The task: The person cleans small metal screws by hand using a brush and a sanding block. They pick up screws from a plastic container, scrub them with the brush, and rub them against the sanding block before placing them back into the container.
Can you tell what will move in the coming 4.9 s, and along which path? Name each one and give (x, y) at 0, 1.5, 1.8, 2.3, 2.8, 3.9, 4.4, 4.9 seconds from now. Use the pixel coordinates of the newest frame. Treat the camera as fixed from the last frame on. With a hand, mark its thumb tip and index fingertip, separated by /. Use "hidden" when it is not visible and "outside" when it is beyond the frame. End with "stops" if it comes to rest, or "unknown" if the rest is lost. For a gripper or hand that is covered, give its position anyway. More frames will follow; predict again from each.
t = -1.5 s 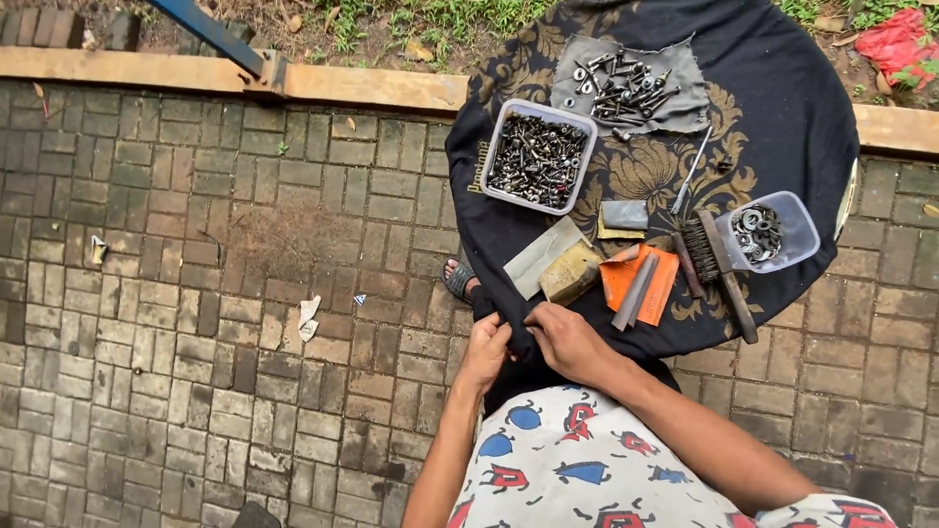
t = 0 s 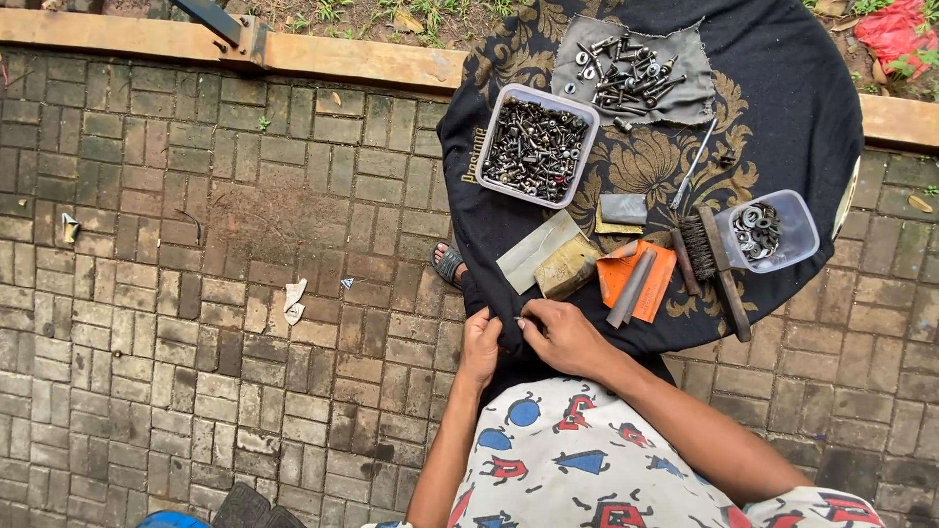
thin gray-handled brush: (694, 164) (694, 164) (694, 164) (694, 158) (670, 144) (685, 177) stops
small metal screw: (522, 323) (630, 167) hidden hidden hidden hidden hidden hidden
left hand: (502, 317)/(509, 314) (483, 247)/(464, 249) (477, 246)/(461, 251) (487, 229)/(469, 223) (521, 171)/(527, 159) (528, 186)/(524, 165) (539, 169)/(529, 162) (519, 168)/(516, 138)
right hand: (525, 318)/(525, 325) (637, 169)/(627, 165) (659, 202)/(647, 198) (656, 197)/(671, 193) (664, 184)/(667, 167) (659, 205)/(658, 200) (662, 199)/(661, 196) (665, 200)/(662, 197)

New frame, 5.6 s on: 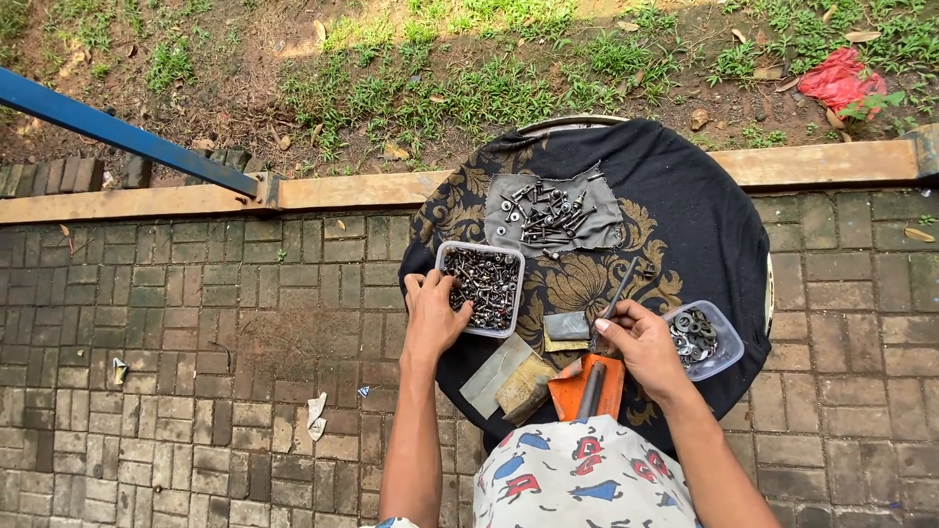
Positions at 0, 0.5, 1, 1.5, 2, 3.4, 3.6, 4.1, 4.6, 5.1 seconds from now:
thin gray-handled brush: (616, 296) (608, 299) (618, 298) (623, 298) (609, 299) (617, 298) (623, 299) (640, 299) (648, 319) (659, 353)
long dark metal screw: hidden hidden hidden hidden hidden hidden hidden hidden (508, 335) (554, 365)
left hand: (467, 307)/(457, 291) (505, 330)/(495, 312) (514, 237)/(507, 218) (492, 230)/(494, 224) (451, 290)/(447, 273) (461, 296)/(462, 294) (474, 289)/(459, 280) (473, 287)/(468, 291) (512, 343)/(517, 336) (552, 380)/(571, 385)
right hand: (600, 323)/(600, 316) (594, 324)/(594, 319) (602, 322)/(602, 318) (608, 320)/(609, 316) (597, 324)/(599, 319) (605, 324)/(606, 317) (612, 325)/(612, 317) (625, 319)/(625, 313) (624, 336)/(627, 323) (597, 367)/(599, 350)

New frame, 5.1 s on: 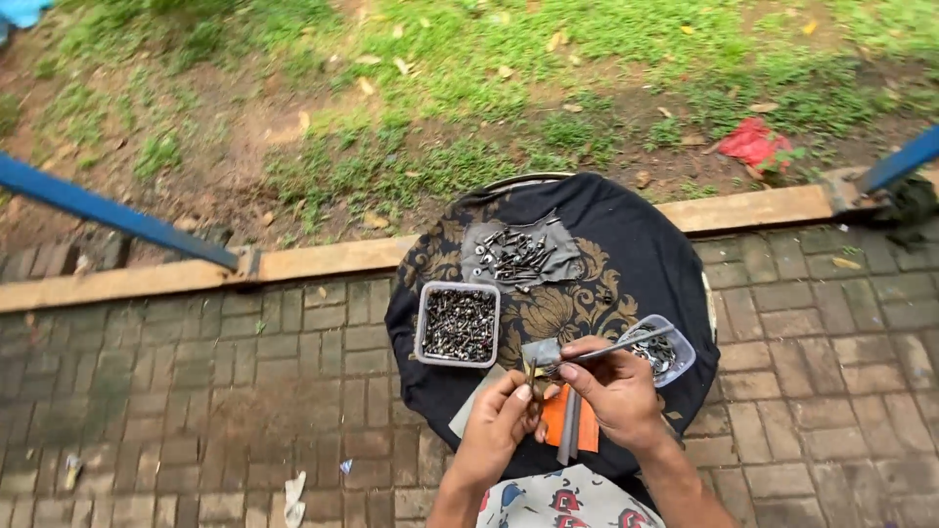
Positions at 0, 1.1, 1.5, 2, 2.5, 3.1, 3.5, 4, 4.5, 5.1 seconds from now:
thin gray-handled brush: (612, 346) (590, 412) (599, 380) (594, 401) (578, 422) (599, 404) (582, 433) (586, 422) (605, 392) (608, 403)
long dark metal screw: (528, 373) (532, 382) (521, 384) (512, 371) (523, 370) (514, 373) (514, 372) (521, 370) (509, 367) (513, 373)
left hand: (528, 385)/(545, 390) (521, 386)/(524, 416) (510, 387)/(509, 419) (505, 371)/(502, 401) (516, 374)/(515, 399) (505, 374)/(506, 403) (506, 375)/(506, 404) (511, 373)/(509, 398) (500, 367)/(499, 398) (501, 374)/(499, 406)
right hand: (565, 370)/(565, 354) (536, 403)/(539, 394) (554, 362)/(562, 358) (544, 372)/(549, 368) (531, 390)/(538, 386) (553, 369)/(560, 371) (524, 398)/(534, 397) (528, 390)/(538, 394) (552, 359)/(555, 365) (548, 379)/(555, 381)

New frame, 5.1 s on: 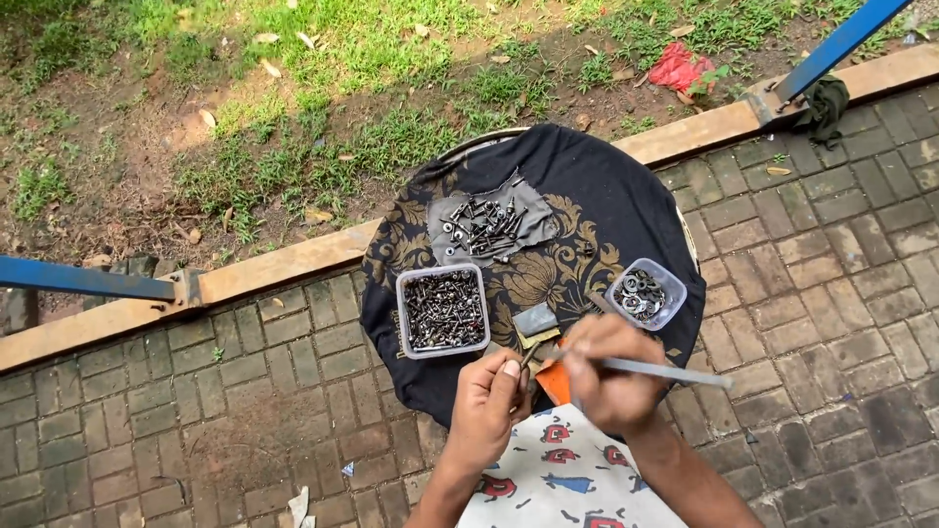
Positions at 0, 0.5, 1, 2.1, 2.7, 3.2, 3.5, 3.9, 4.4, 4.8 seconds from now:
thin gray-handled brush: (643, 368) (641, 343) (640, 349) (627, 343) (622, 353) (615, 336) (617, 325) (615, 356) (628, 340) (621, 334)
long dark metal screw: (528, 355) (535, 358) (531, 350) (529, 338) (526, 336) (527, 334) (525, 333) (530, 337) stops
left hand: (517, 360)/(520, 393) (524, 362)/(518, 399) (520, 352)/(522, 387) (517, 340)/(524, 373) (513, 339)/(518, 370) (515, 336)/(518, 370) (513, 336)/(518, 369) (517, 337)/(518, 371) (521, 341)/(519, 377) (522, 342)/(518, 380)
right hand: (571, 355)/(580, 356) (576, 331)/(581, 332) (573, 334)/(580, 332) (564, 328)/(571, 324) (554, 341)/(564, 341) (557, 324)/(565, 322) (562, 322)/(568, 322) (551, 354)/(560, 349) (570, 336)/(575, 337) (561, 329)/(569, 329)

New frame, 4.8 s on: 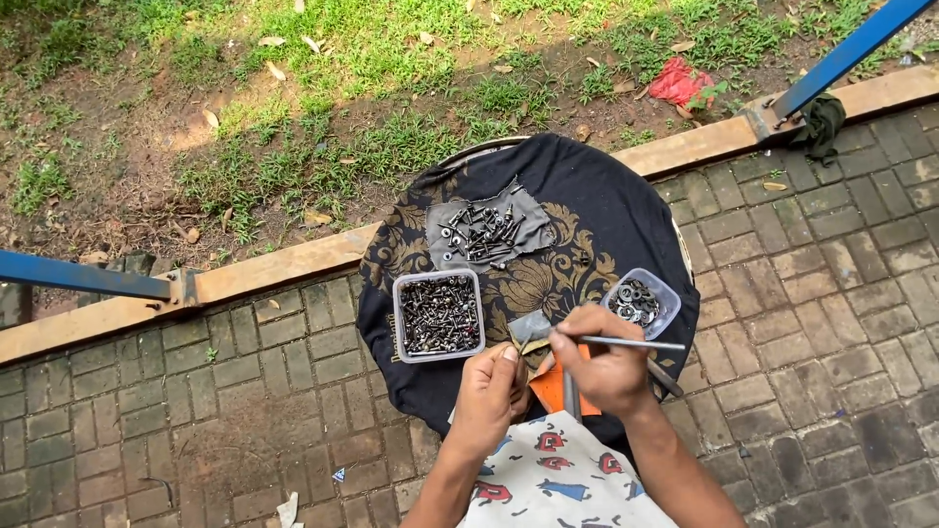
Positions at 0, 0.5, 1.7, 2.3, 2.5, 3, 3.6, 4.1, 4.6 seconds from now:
thin gray-handled brush: (613, 342) (615, 341) (624, 367) (609, 379) (625, 350) (617, 343) (627, 338) (613, 350) (610, 373)
right hand: (554, 336)/(562, 336) (559, 339)/(567, 336) (558, 363)/(567, 362) (545, 375)/(550, 366) (564, 336)/(574, 336) (564, 326)/(568, 325) (570, 327)/(580, 329) (557, 349)/(564, 348) (551, 367)/(552, 363)

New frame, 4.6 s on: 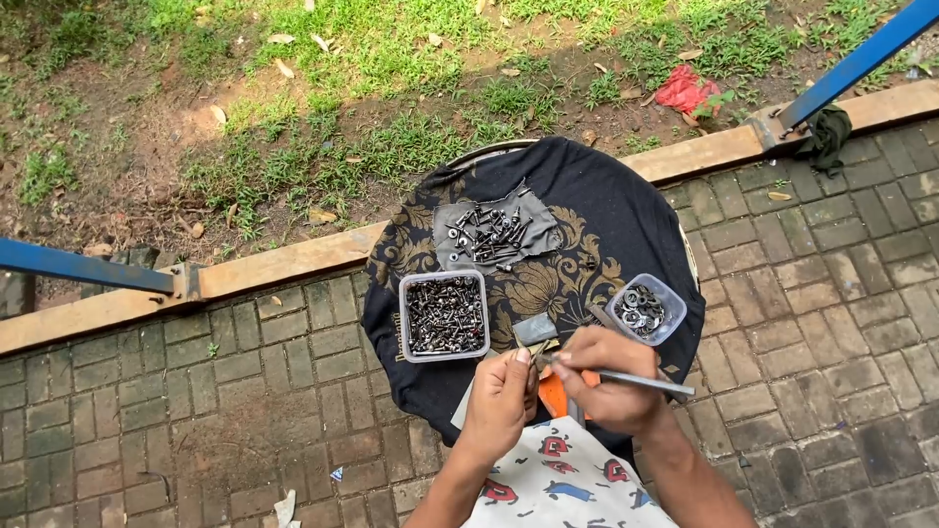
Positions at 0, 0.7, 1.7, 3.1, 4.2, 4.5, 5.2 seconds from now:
thin gray-handled brush: (616, 377) (630, 356) (616, 330) (620, 338) (620, 324) (625, 323) (608, 369)
left hand: (527, 350)/(525, 391) (521, 346)/(516, 385) (520, 343)/(520, 380) (515, 337)/(512, 370) stops
right hand: (557, 371)/(559, 366) (573, 342)/(582, 342) (564, 318)/(573, 326) (591, 332)/(569, 333) (584, 315)/(571, 313) (596, 314)/(579, 312) (567, 361)/(550, 353)

